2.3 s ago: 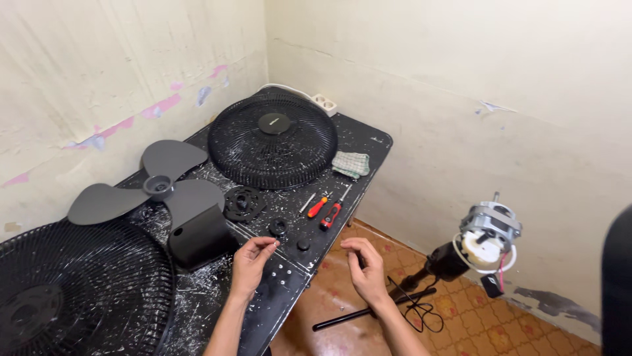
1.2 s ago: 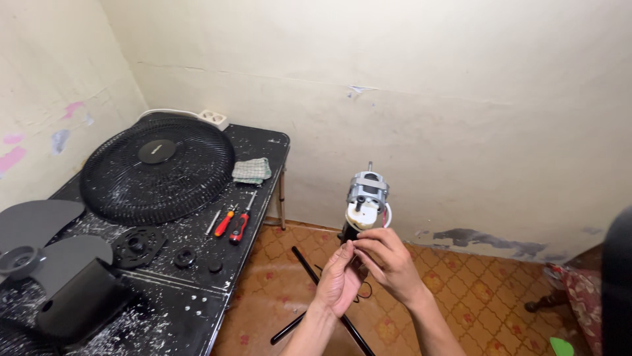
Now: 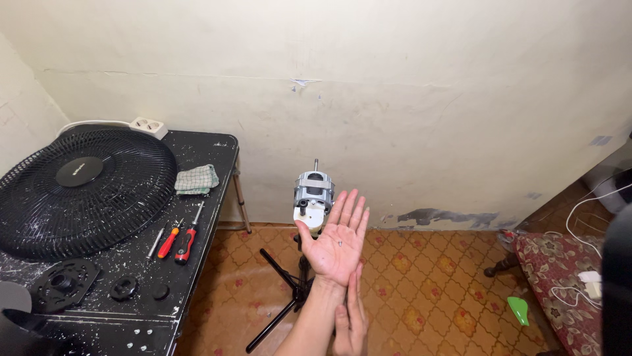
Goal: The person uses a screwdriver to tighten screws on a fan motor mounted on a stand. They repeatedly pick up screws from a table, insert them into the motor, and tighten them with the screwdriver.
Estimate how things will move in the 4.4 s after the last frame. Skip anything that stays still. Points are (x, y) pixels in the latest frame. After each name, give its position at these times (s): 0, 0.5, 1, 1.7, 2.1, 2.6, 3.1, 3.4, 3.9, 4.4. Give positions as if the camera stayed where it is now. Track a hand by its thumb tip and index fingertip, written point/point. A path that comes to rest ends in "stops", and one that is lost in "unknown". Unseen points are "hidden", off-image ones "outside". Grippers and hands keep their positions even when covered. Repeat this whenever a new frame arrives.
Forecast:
small silver screw: (340, 242) (349, 263) hidden hidden hidden hidden (340, 227) stops
left hand: (292, 219)/(346, 191) (311, 226)/(362, 211) (325, 239)/(360, 226) (334, 254)/(341, 260) (345, 248)/(319, 240) (329, 247)/(325, 236) (332, 244)/(333, 232) (332, 243)/(333, 232) (331, 244)/(326, 222) (332, 244)/(324, 223)
right hand: (342, 305)/(353, 274) (357, 269)/(358, 254) (347, 282)/(351, 273) (346, 285)/(345, 274) (357, 274)/(355, 267) (360, 259)/(356, 252) (347, 228)/(343, 224) (346, 228)/(341, 222) (345, 228)/(339, 219) (342, 229)/(340, 213)

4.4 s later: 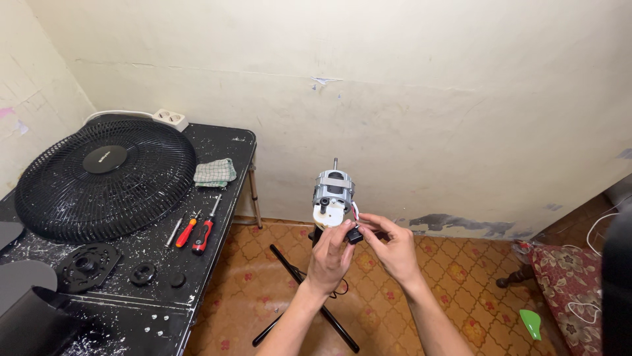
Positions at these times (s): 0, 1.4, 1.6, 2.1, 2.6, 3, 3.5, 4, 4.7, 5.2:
red and orange screwdriver: (187, 232) (187, 232) (187, 232) (189, 226) (203, 213) (317, 257) (333, 248) (333, 248) (347, 246) (391, 225)
left hand: (352, 244)/(347, 222) (294, 244)/(286, 239) (205, 228)/(203, 226) (191, 234)/(181, 232) (207, 217)/(203, 206) (308, 247)/(322, 247) (320, 238)/(336, 231) (321, 240)/(335, 231) (306, 239)/(336, 230) (342, 244)/(340, 226)
right hand: (363, 229)/(362, 214) (355, 226)/(354, 225) (356, 231)/(355, 229) (357, 231)/(355, 231) (358, 232)/(357, 232) (355, 234)/(354, 232) (353, 236)/(349, 231) (360, 236)/(358, 227) (356, 257)/(359, 245) (412, 219)/(399, 223)

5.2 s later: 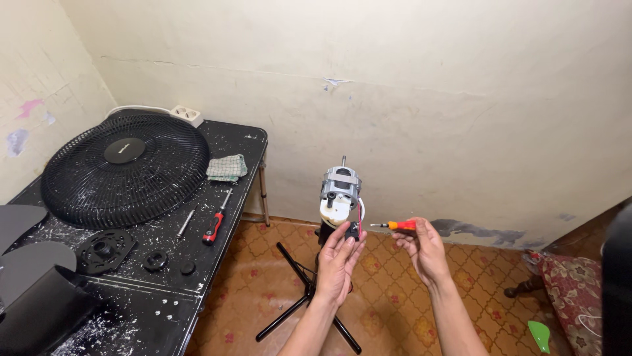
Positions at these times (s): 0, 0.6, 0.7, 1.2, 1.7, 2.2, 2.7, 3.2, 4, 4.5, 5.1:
red and orange screwdriver: (400, 225) (389, 224) (390, 224) (389, 223) (386, 227) (383, 228) (383, 226) (384, 227) (388, 219) stops
right hand: (421, 220)/(408, 223) (409, 215)/(398, 221) (408, 216)/(398, 221) (407, 215)/(398, 221) (403, 220)/(393, 223) (400, 222)/(392, 223) (400, 221)/(391, 222) (394, 224)/(390, 222) (395, 218)/(397, 203) (390, 215)/(395, 200) (391, 214)/(397, 202)

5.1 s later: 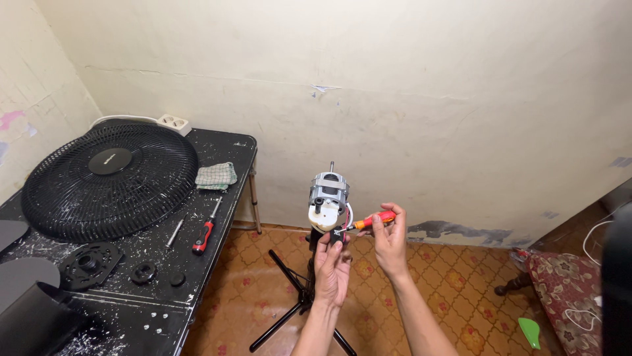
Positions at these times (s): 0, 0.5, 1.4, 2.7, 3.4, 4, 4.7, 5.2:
red and orange screwdriver: (371, 221) (370, 230) (373, 225) (382, 208) (377, 202) (373, 202) (381, 220) (378, 219)
black capacitor with wires: (336, 237) (330, 241) (333, 238) (349, 215) (351, 212) (350, 211) (345, 233) (348, 236)
small silver screw: (339, 231) (335, 236) (336, 231) (349, 209) hidden hidden (348, 225) hidden
left hand: (339, 244)/(332, 232) (331, 246)/(327, 235) (331, 246)/(330, 236) (339, 221)/(341, 219) (338, 219)/(345, 212) (336, 216)/(342, 208) (348, 239)/(336, 229) (353, 249)/(340, 234)
right hand: (376, 217)/(382, 205) (375, 227)/(383, 214) (376, 222)/(389, 209) (385, 206)/(398, 198) (378, 199)/(392, 190) (371, 203)/(385, 195) (386, 217)/(394, 210) (384, 215)/(390, 207)

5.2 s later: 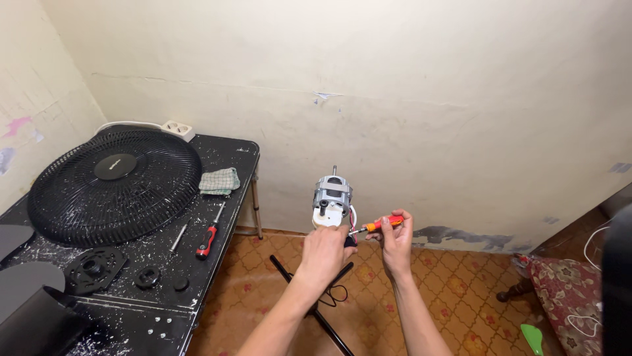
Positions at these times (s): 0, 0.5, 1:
left hand: (355, 253)/(342, 238) (347, 241)/(345, 227) (344, 220)/(348, 215)

